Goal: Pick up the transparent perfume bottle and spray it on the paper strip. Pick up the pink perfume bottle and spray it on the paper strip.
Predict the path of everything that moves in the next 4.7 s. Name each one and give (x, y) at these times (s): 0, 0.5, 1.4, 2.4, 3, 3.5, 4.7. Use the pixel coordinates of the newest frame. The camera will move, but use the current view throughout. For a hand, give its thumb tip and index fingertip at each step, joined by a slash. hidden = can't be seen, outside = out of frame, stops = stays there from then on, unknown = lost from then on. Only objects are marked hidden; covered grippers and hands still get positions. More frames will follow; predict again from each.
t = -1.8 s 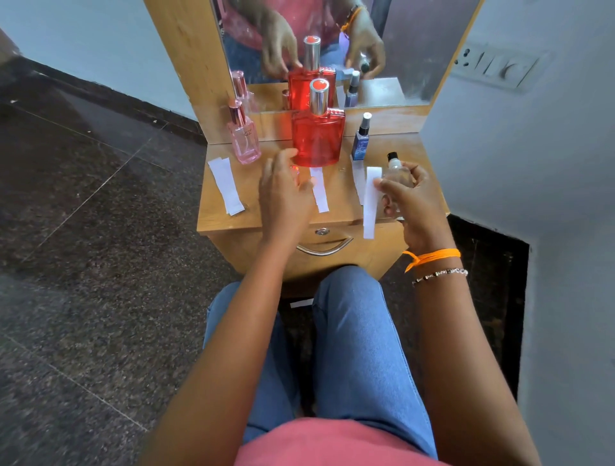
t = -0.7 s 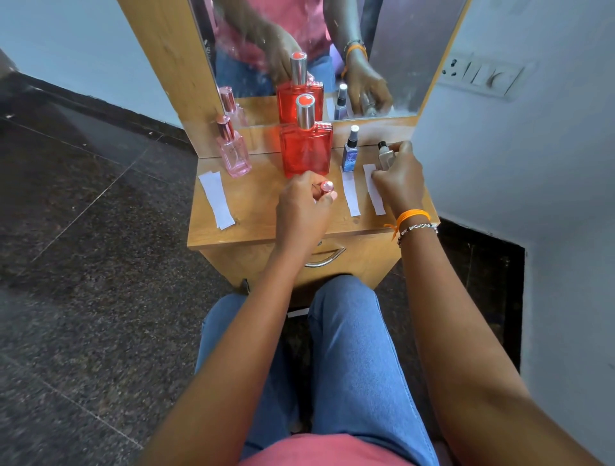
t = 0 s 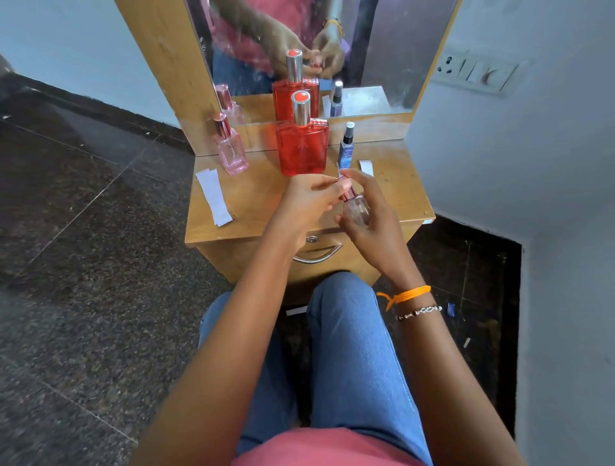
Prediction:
clear glass perfume bottle: (357, 208) (371, 206) (384, 146) (370, 148) stops
metallic pink bottle cap: (346, 188) (376, 172) (394, 115) (378, 123) stops
left hand: (347, 181)/(352, 186) (369, 229)/(374, 209) (346, 207)/(349, 189) (236, 202)/(234, 183) (203, 224)/(213, 200) (202, 221)/(209, 196) (199, 204)/(206, 174)
right hand: (342, 218)/(343, 170) (386, 174)/(381, 162) (382, 153)/(390, 130) (285, 203)/(280, 193) (221, 205)/(227, 197) (220, 204)/(221, 201) (215, 147)/(231, 118)

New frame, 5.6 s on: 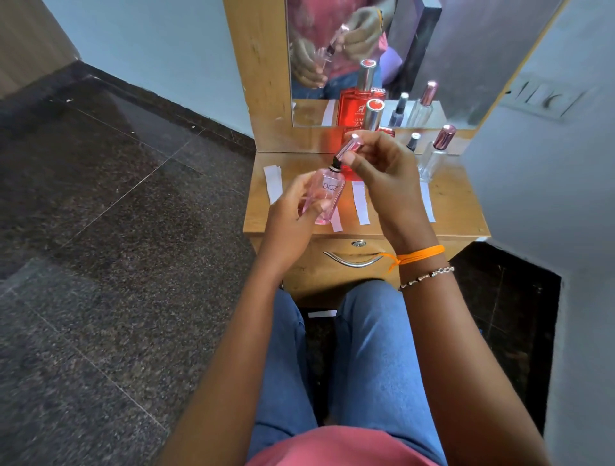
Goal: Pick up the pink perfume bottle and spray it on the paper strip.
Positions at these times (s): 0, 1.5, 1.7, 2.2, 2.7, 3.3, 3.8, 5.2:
pink glass perfume bottle: (324, 194) (382, 196) (389, 195) (404, 198) (398, 205) (404, 199) (405, 202) (465, 164)
metallic pink bottle cap: (349, 148) hidden hidden hidden hidden (311, 202) stops
white paper strip: (335, 217) (335, 217) (336, 202) (354, 182) (372, 171) (389, 208) (393, 212) (466, 192)
left hand: (326, 197)/(325, 171) (330, 191)/(323, 180) (333, 192)/(325, 174) (353, 175)/(343, 173) (364, 157)/(371, 153) (390, 196)/(384, 178) (394, 199)/(387, 183) (431, 217)/(433, 206)
right hand: (343, 156)/(346, 140) (378, 210)/(391, 176) (389, 205)/(389, 173) (414, 185)/(401, 167) (382, 202)/(394, 175) (400, 205)/(396, 160) (407, 208)/(396, 164) (453, 181)/(460, 164)

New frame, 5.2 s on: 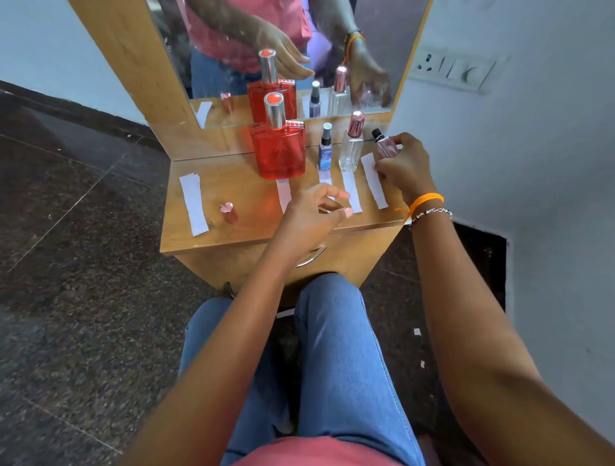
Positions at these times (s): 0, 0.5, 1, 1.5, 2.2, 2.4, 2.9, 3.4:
pink glass perfume bottle: (387, 148) (385, 149) (365, 173) (291, 225) (306, 221) (325, 218) (324, 216) (387, 181)
metallic pink bottle cap: (229, 212) (229, 212) (234, 210) (239, 207) (292, 199) (322, 176) (335, 182) (405, 146)
left hand: (352, 209)/(352, 197) (357, 213)/(357, 199) (260, 199)/(269, 179) (236, 193)/(240, 186) (278, 184)/(286, 189) (315, 235)/(324, 221) (344, 243)/(326, 211) (372, 228)/(356, 192)
right hand: (376, 167)/(382, 148) (384, 162)/(390, 148) (351, 186)/(357, 168) (277, 241)/(282, 222) (284, 229)/(285, 181) (317, 187)/(318, 161) (330, 188)/(341, 167) (379, 188)/(391, 161)

